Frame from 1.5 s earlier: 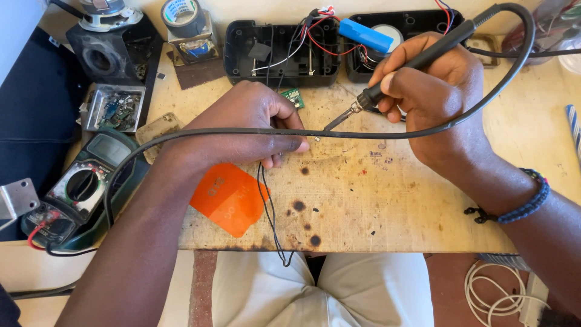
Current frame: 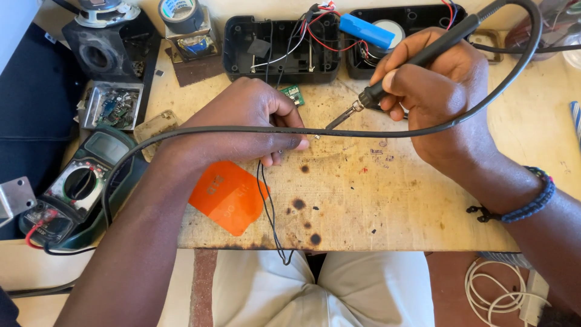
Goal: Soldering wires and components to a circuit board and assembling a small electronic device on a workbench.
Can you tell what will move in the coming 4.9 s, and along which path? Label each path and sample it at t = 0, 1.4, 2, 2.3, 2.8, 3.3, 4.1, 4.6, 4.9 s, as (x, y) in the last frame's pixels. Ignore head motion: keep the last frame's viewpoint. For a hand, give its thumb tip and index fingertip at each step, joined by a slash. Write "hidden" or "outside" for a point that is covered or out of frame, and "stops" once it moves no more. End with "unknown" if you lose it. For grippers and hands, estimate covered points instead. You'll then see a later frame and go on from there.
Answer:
black soldering iron: (415, 64) (416, 64) (412, 66) (411, 66) (411, 65) (412, 65) (460, 35) hidden outside
left hand: (310, 146)/(301, 151) (311, 147)/(300, 151) (311, 148)/(299, 152) (311, 147)/(299, 152) (311, 148)/(297, 151) (312, 148)/(298, 151) (307, 111)/(304, 105) (327, 98)/(316, 100) (325, 111)/(323, 112)
right hand: (392, 81)/(391, 75) (394, 80)/(393, 73) (393, 81)/(391, 74) (391, 80)/(390, 73) (390, 82)/(390, 75) (391, 82)/(392, 73) (429, 53)/(445, 35) outside (128, 50)/(131, 48)

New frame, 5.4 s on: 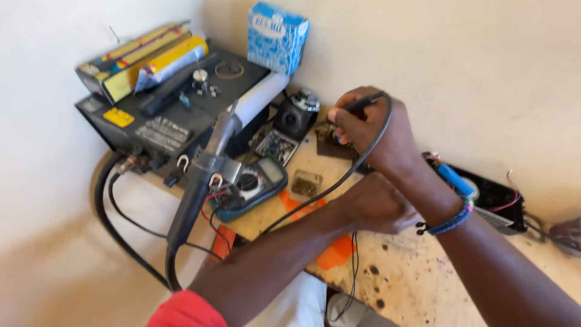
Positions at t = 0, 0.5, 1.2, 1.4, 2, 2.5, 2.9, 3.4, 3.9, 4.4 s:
black soldering iron: (350, 109) (280, 131) (278, 140) stops
small round silver speaker: (306, 100) (306, 100) (306, 100) (306, 100) (302, 97) (295, 110) (310, 100) (310, 100) hidden hidden
left hand: (417, 208)/(398, 212) (414, 202)/(413, 201) (422, 193)/(415, 196) (421, 191)/(413, 194) (414, 180)/(398, 193) (413, 182)/(400, 192) (422, 184)/(405, 190) (424, 182)/(413, 188) (419, 196)/(403, 202) (426, 189)/(418, 190)
right hand: (337, 110)/(337, 112) (282, 129)/(284, 113) (371, 114)/(367, 105) (357, 103)/(351, 93) (317, 110)/(293, 92) (320, 115)/(288, 109) (357, 81)/(342, 61) (341, 102)/(334, 101) (292, 157)/(289, 148) (284, 174)/(292, 167)

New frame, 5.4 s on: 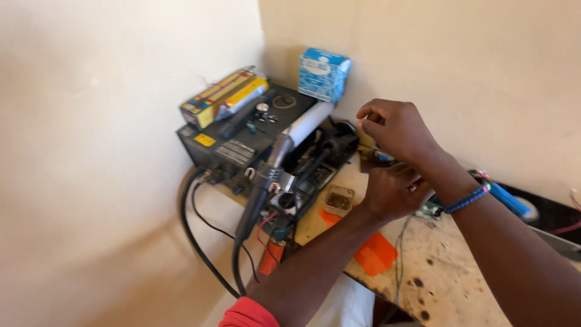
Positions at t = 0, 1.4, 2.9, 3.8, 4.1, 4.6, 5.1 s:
short black cable with plug: hidden (429, 67) (487, 135) (477, 151) (484, 144) (480, 146) (458, 125)
left hand: (432, 173)/(416, 191) (426, 145)/(432, 146) (493, 165)/(488, 162) (502, 182)/(503, 171) (499, 178)/(501, 172) (487, 171)/(491, 173) (466, 143)/(471, 145)
right hand: (365, 124)/(359, 118) (446, 55)/(442, 64) (508, 181)/(512, 176) (509, 183)/(517, 177) (511, 183)/(518, 178) (494, 195)/(495, 192) (514, 176)/(516, 168)

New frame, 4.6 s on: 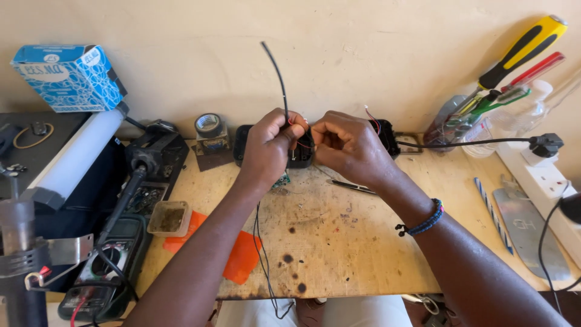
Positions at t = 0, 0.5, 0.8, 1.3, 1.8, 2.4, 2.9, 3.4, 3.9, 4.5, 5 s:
short black cable with plug: (285, 104) (257, 89) (272, 104) (284, 117) (291, 117) (275, 108) (289, 114) (293, 114) (302, 114) (278, 106) (300, 118)
left hand: (304, 126)/(307, 126) (274, 105)/(279, 106) (290, 115)/(292, 114) (311, 128)/(309, 125) (312, 132)/(314, 130) (298, 124)/(299, 122) (305, 135)/(309, 131) (304, 137)/(310, 131) (310, 137)/(315, 130) (295, 129)/(300, 123) (301, 140)/(310, 133)
right hand: (318, 148)/(316, 145) (322, 123)/(318, 116) (313, 125)/(314, 120) (327, 121)/(321, 120) (327, 127)/(319, 129) (335, 119)/(331, 112) (319, 128)/(310, 128) (321, 131)/(311, 133) (329, 131)/(319, 134) (318, 124)/(311, 122) (321, 130)/(315, 134)

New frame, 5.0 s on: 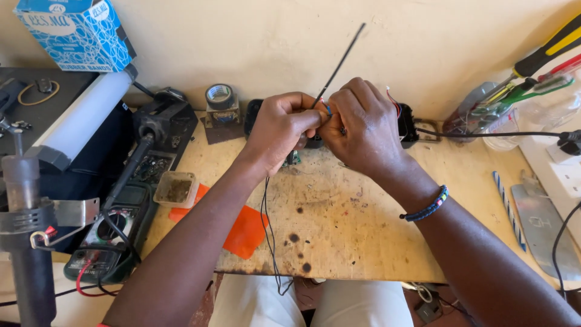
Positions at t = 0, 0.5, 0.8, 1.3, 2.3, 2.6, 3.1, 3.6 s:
short black cable with plug: (321, 94) (326, 93) (266, 74) (292, 76) (293, 85) (290, 86) (293, 87) (293, 91)
left hand: (321, 118)/(331, 111) (326, 114)/(336, 106) (287, 95)/(291, 87) (311, 100)/(314, 95) (312, 96)/(313, 97) (320, 101)/(317, 95) (320, 102)/(318, 96) (320, 104)/(322, 106)
right hand: (343, 109)/(336, 112) (351, 113)/(345, 111) (419, 75)/(418, 78) (342, 114)/(344, 102) (327, 121)/(328, 104) (337, 110)/(343, 89) (342, 109)/(347, 94) (342, 103)/(345, 91)

